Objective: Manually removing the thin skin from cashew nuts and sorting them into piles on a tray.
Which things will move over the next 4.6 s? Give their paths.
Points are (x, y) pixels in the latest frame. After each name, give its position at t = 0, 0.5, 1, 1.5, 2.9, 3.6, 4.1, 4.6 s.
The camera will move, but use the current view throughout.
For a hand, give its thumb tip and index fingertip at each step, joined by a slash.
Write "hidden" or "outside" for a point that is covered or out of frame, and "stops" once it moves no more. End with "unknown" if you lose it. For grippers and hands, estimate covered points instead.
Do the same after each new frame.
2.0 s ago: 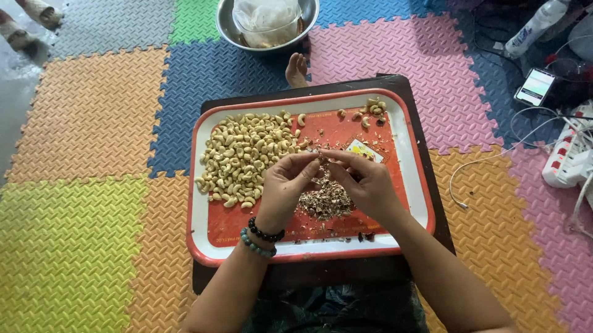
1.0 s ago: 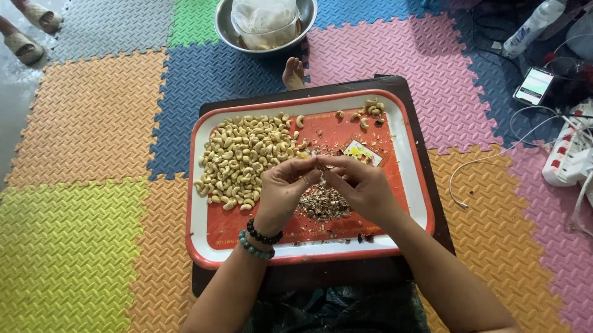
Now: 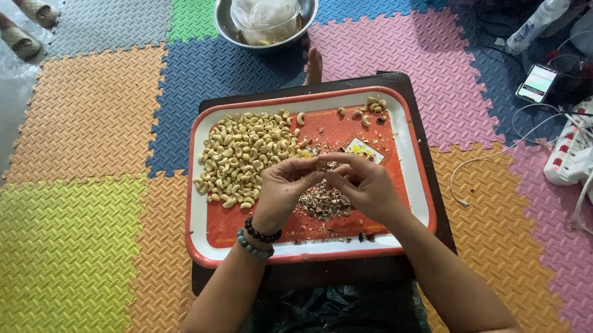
small dark peeling knife: (352, 178) (400, 196) (350, 183) (355, 175) (346, 156) (356, 171) (354, 177) (349, 181)
left hand: (325, 176)/(318, 162) (325, 175)/(318, 162) (324, 177)/(318, 164) (324, 174)/(319, 162) (328, 169)/(323, 146) (301, 164)/(309, 150) (311, 165)/(314, 149) (316, 171)/(317, 152)
right hand: (327, 176)/(320, 156) (331, 169)/(318, 156) (325, 176)/(320, 161) (334, 170)/(328, 154) (322, 164)/(325, 134) (334, 163)/(330, 146) (332, 168)/(323, 155) (326, 173)/(319, 156)

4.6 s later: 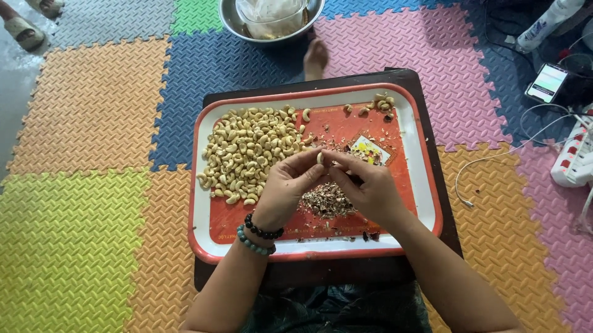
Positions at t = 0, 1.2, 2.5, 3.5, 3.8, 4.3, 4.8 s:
small dark peeling knife: (355, 178) (358, 177) (356, 176) (359, 174) (393, 145) (366, 106) (353, 162)
cashew nut: (363, 112) (363, 112) (363, 112) (363, 112) (363, 112) (358, 111) (330, 160)
left hand: (321, 166)/(322, 148) (326, 171)/(324, 153) (321, 169)/(321, 154) (315, 157)/(326, 158) (293, 145)/(300, 148) (310, 155)/(312, 148) (327, 166)/(328, 153)
right hand: (332, 169)/(324, 152) (334, 167)/(329, 153) (333, 170)/(327, 151) (338, 165)/(329, 155) (372, 147)/(365, 121) (360, 114)/(352, 88) (327, 164)/(334, 128)

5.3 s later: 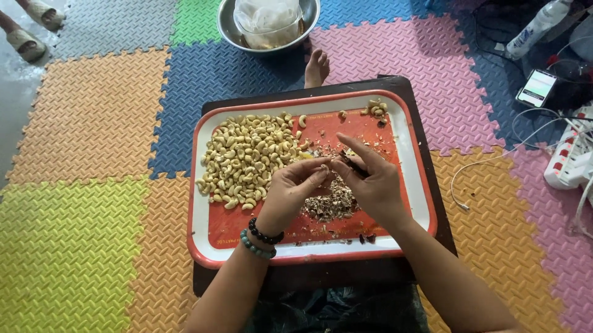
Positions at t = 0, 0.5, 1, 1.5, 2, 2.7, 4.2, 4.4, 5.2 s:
small dark peeling knife: (356, 167) (357, 165) (360, 169) (355, 175) (352, 179) (352, 181) (355, 176) stops
right hand: (336, 165)/(341, 135) (332, 170)/(341, 131) (341, 163)/(337, 136) (336, 168)/(326, 153) (332, 170)/(324, 155) (332, 170)/(325, 159) (335, 162)/(327, 155) (332, 169)/(326, 150) (334, 165)/(325, 155)

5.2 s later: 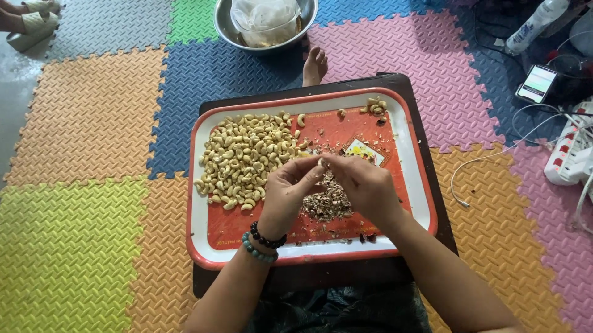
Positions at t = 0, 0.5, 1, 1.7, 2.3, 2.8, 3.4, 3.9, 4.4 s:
left hand: (323, 167)/(322, 159) (320, 168)/(320, 155) (315, 161)/(320, 155) (318, 163)/(323, 158) (314, 163)/(318, 157) (318, 164)/(322, 160) (315, 162)/(320, 159) (313, 160)/(321, 159) (291, 151)/(295, 151)
right hand: (332, 165)/(324, 155) (330, 170)/(324, 152) (332, 169)/(323, 151) (330, 166)/(322, 155) (330, 172)/(323, 152) (331, 163)/(324, 152) (331, 169)/(325, 153) (337, 162)/(329, 150) (341, 168)/(333, 146)

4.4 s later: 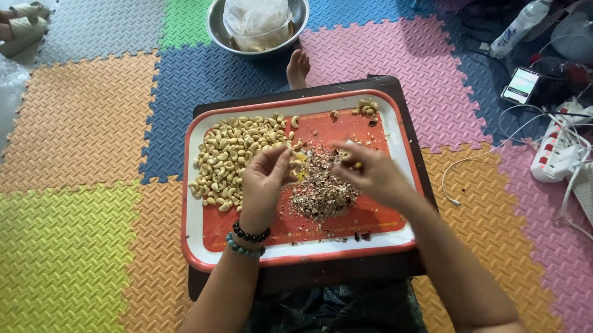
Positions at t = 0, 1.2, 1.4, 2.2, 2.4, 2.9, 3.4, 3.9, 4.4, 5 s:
small dark peeling knife: (352, 165) (321, 136) (325, 139) (341, 148) (336, 158) (344, 170) (342, 172) (344, 171) (345, 174) (351, 168)
cashew nut: (334, 114) (299, 146) hidden hidden hidden hidden hidden hidden hidden hidden
left hand: (286, 151)/(290, 150) (293, 152)/(278, 130) (293, 153)/(293, 149) (310, 162)/(313, 145) (305, 162)/(308, 150) (303, 160)/(303, 146) (303, 160)/(305, 149) (312, 166)/(309, 149) (314, 170)/(312, 156) (302, 157)/(308, 153)
right hand: (336, 167)/(329, 146) (298, 147)/(295, 123) (351, 109)/(347, 89) (322, 156)/(319, 150) (314, 164)/(318, 153) (322, 166)/(313, 156) (320, 169)/(313, 159) (321, 167)/(315, 151) (322, 166)/(314, 153) (331, 163)/(323, 144)

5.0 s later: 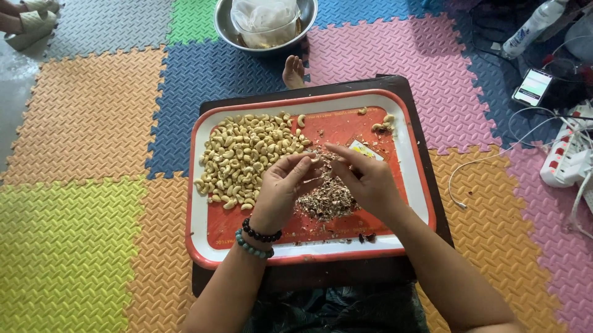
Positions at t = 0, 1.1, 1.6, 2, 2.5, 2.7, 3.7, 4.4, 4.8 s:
small dark peeling knife: (355, 170) (352, 177) (351, 178) (397, 192) (349, 180) (350, 180) (355, 179) (409, 128) (395, 134)
left hand: (306, 159)/(312, 155) (319, 170)/(315, 158) (309, 164)/(311, 157) (308, 165)/(314, 161) (309, 164)/(313, 160) (308, 164)/(312, 162) (305, 161)/(312, 160) (283, 151)/(279, 144) (307, 165)/(309, 159)
right hand: (335, 165)/(327, 146) (332, 169)/(323, 154) (328, 172)/(320, 160) (328, 173)/(317, 164) (327, 176)/(319, 162) (326, 177)/(319, 162) (333, 172)/(325, 160) (401, 131)/(401, 101) (389, 137)/(383, 115)

